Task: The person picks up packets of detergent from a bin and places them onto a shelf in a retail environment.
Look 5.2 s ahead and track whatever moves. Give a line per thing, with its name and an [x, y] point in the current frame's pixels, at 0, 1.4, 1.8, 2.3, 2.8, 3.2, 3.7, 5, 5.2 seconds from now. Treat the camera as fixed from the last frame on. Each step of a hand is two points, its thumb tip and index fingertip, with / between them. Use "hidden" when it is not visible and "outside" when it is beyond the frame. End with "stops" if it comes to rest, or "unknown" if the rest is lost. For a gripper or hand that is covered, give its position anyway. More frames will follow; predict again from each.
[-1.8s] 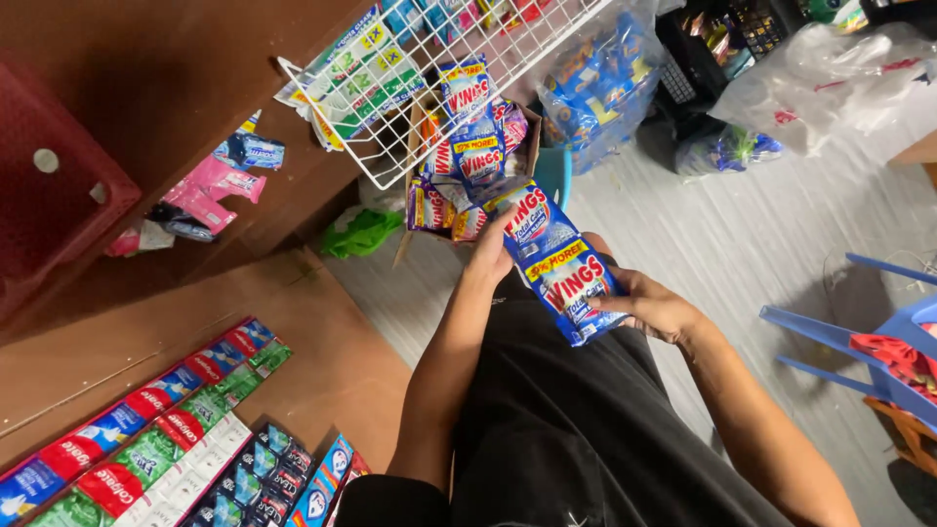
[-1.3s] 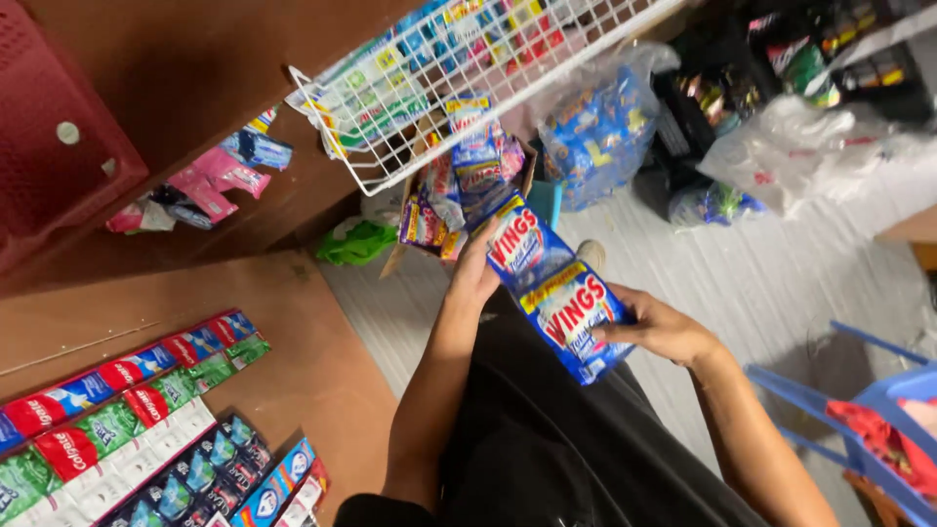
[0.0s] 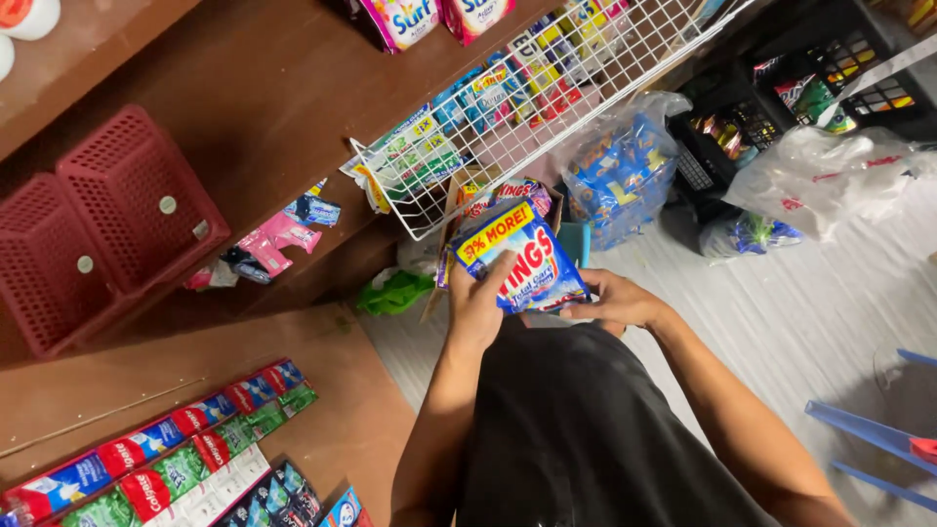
blue Wings detergent packet strip: [520, 263] [470, 242] [447, 258] [519, 284] [514, 270] [486, 275] [512, 306] [520, 328] [513, 324]
left hand: [509, 254]/[504, 229] [453, 241]/[449, 217] [430, 242]/[412, 222] [517, 314]/[492, 247] [489, 268]/[483, 244] [428, 244]/[396, 209] [477, 313]/[486, 293] [509, 337]/[529, 318] [508, 329]/[523, 310]
right hand: [566, 314]/[553, 293] [516, 304]/[503, 264] [528, 333]/[523, 325] [540, 267]/[525, 265] [541, 297]/[527, 279] [560, 304]/[556, 312] [556, 178]/[549, 194] [522, 275]/[506, 249] [532, 271]/[511, 249]

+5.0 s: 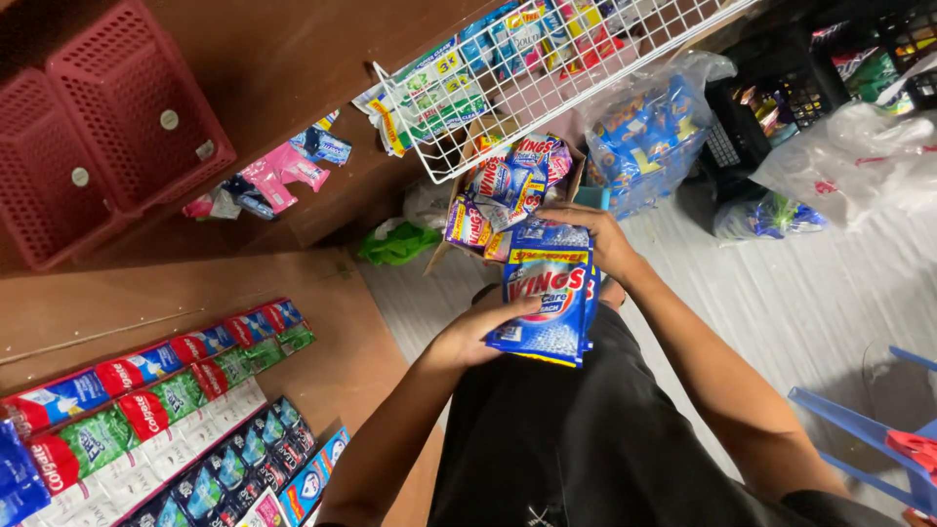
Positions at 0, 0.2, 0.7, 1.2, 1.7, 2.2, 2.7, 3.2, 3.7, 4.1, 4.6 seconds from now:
blue Wings detergent packet strip: [546, 296] [539, 290] [546, 293] [495, 246] [495, 256] [494, 272] [527, 277] [541, 282] [552, 223] [476, 171] [281, 21]
left hand: [538, 303]/[558, 286] [536, 295]/[550, 278] [543, 299]/[550, 264] [502, 260]/[482, 217] [473, 244]/[462, 216] [449, 273]/[458, 238] [532, 289]/[524, 255] [530, 284]/[504, 246] [560, 256]/[481, 230] [479, 221]/[442, 162] [334, 105]/[314, 47]
right hand: [552, 242]/[539, 212] [563, 238]/[544, 212] [560, 241]/[552, 208] [547, 275]/[537, 267] [536, 304]/[534, 300] [558, 250]/[547, 251] [589, 229]/[537, 227] [587, 247]/[563, 220] [593, 284]/[624, 157] [534, 214]/[458, 108] [306, 58]/outside

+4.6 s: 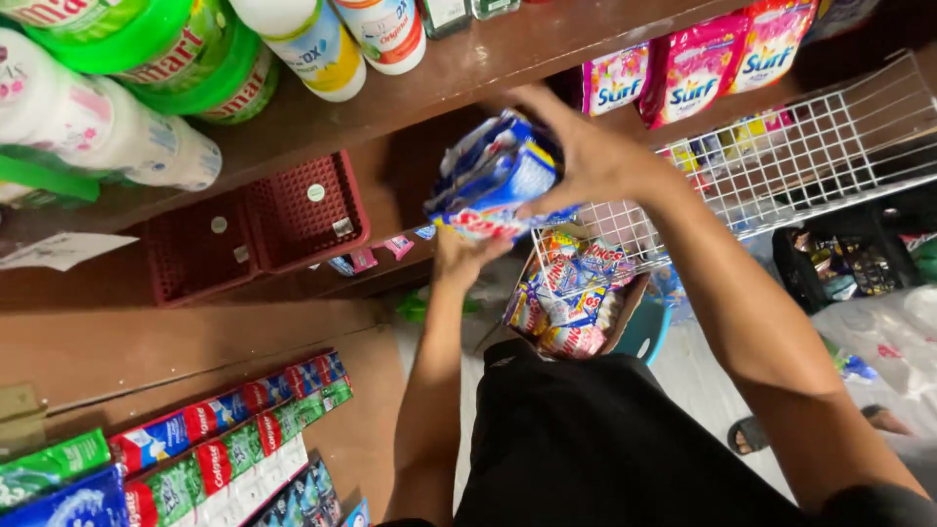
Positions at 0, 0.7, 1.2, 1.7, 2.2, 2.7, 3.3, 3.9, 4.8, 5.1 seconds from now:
blue Wings detergent packet strip: [495, 179] [488, 137] [490, 139] [487, 142] [485, 143] [485, 138] [493, 149] [492, 150] [498, 137] [496, 130]
left hand: [507, 244]/[489, 184] [492, 174]/[482, 120] [475, 123]/[462, 86] [448, 124]/[453, 110] [450, 138]/[441, 117] [472, 182]/[443, 112] [444, 163]/[448, 157] [432, 145]/[450, 126] [499, 160]/[413, 89] [529, 160]/[496, 119]
right hand: [528, 226]/[494, 105] [517, 175]/[517, 78] [514, 173]/[489, 105] [515, 175]/[491, 97] [510, 176]/[498, 111] [507, 175]/[514, 79] [515, 172]/[517, 110] [509, 183]/[538, 93] [530, 130]/[520, 105] [536, 127]/[508, 113]

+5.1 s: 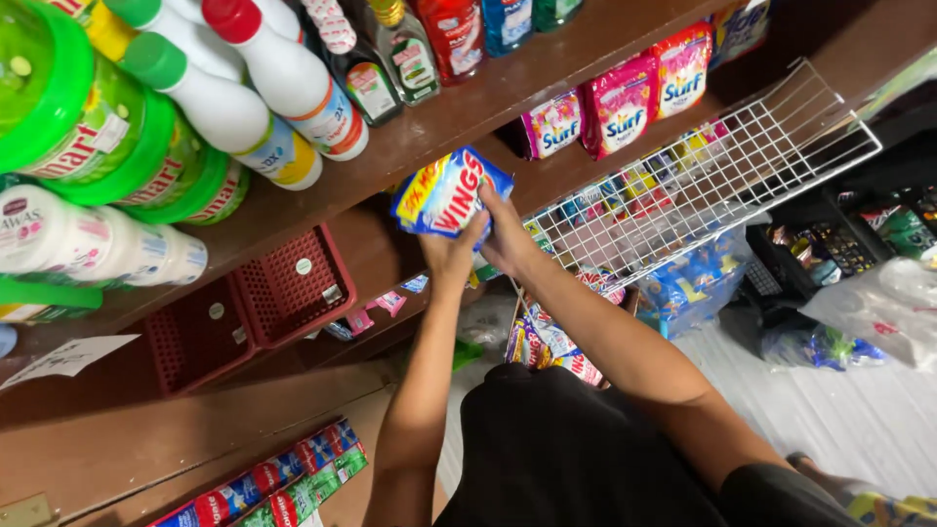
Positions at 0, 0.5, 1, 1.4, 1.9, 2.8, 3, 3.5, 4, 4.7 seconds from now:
blue Wings detergent packet strip: [552, 334] [552, 334] [552, 334] [552, 334] [552, 334] [552, 334] [552, 334] [553, 354] [591, 397] [657, 461]
left hand: [484, 216]/[450, 185] [444, 158]/[427, 139] [436, 147]/[426, 134] [443, 163]/[438, 155] [463, 279]/[473, 285] [556, 353]/[547, 353] [553, 349]/[541, 345] [547, 341]/[530, 339] [563, 390]/[561, 384] [591, 419]/[588, 404]
right hand: [485, 187]/[460, 178] [519, 173]/[519, 161] [540, 214]/[540, 202] [573, 253]/[568, 231] [579, 290]/[593, 298] [563, 347]/[553, 336] [558, 356]/[546, 345] [560, 359]/[543, 346] [635, 356]/[627, 347] [665, 476]/[625, 427]

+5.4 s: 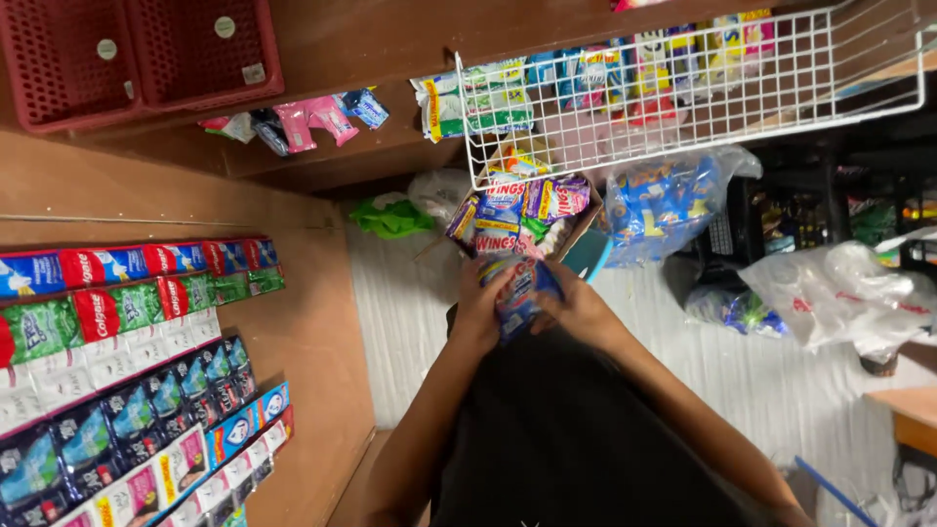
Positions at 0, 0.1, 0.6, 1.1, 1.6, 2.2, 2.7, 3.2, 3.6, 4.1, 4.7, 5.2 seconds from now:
blue Wings detergent packet strip: [512, 278] [501, 269] [449, 202] [408, 193] [316, 147] [165, 177] [293, 190] outside [202, 154] [228, 227] [129, 200] [120, 227]
left hand: [503, 271]/[491, 255] [506, 273]/[487, 253] [489, 252]/[482, 221] [478, 287]/[496, 215] [425, 286]/[422, 207] [443, 306]/[458, 264] [438, 330]/[452, 305] [381, 268]/[373, 219] [385, 222]/[365, 164] [393, 290]/[396, 235] [402, 253]/[381, 215] [399, 264]/[410, 254]
right hand: [533, 297]/[537, 265] [518, 300]/[522, 267] [530, 269]/[511, 279] [507, 239]/[510, 211] [503, 217]/[500, 192] [448, 244]/[446, 214] [496, 204]/[498, 169] [469, 268]/[453, 253] [451, 304]/[452, 283] [455, 234]/[450, 213] [439, 223]/[416, 198] [444, 241]/[425, 215]

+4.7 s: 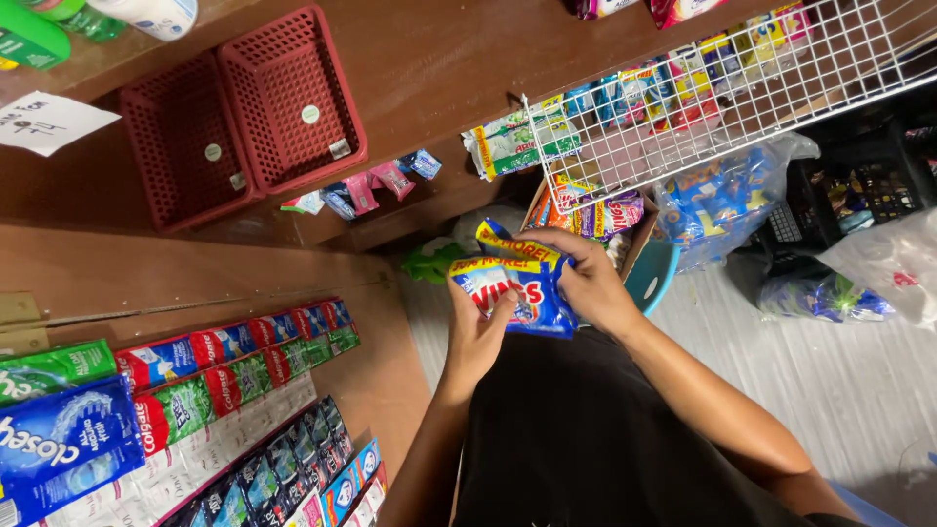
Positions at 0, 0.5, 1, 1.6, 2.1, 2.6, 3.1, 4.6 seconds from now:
blue Wings detergent packet strip: [512, 290] [526, 317] [536, 332] [532, 314] [469, 274] [492, 305] [482, 296] [515, 279]
left hand: [510, 291]/[482, 259] [510, 302]/[514, 291] [526, 320]/[532, 297] [526, 296]/[516, 275] [394, 244]/[423, 235] [437, 264]/[450, 260] [402, 256]/[442, 245] [472, 263]/[499, 254]
right hand: [544, 259]/[520, 239] [551, 275]/[533, 254] [573, 289]/[559, 270] [560, 296]/[541, 280] [537, 343]/[520, 298] [539, 280]/[525, 259] [533, 343]/[520, 273] [551, 306]/[566, 291]

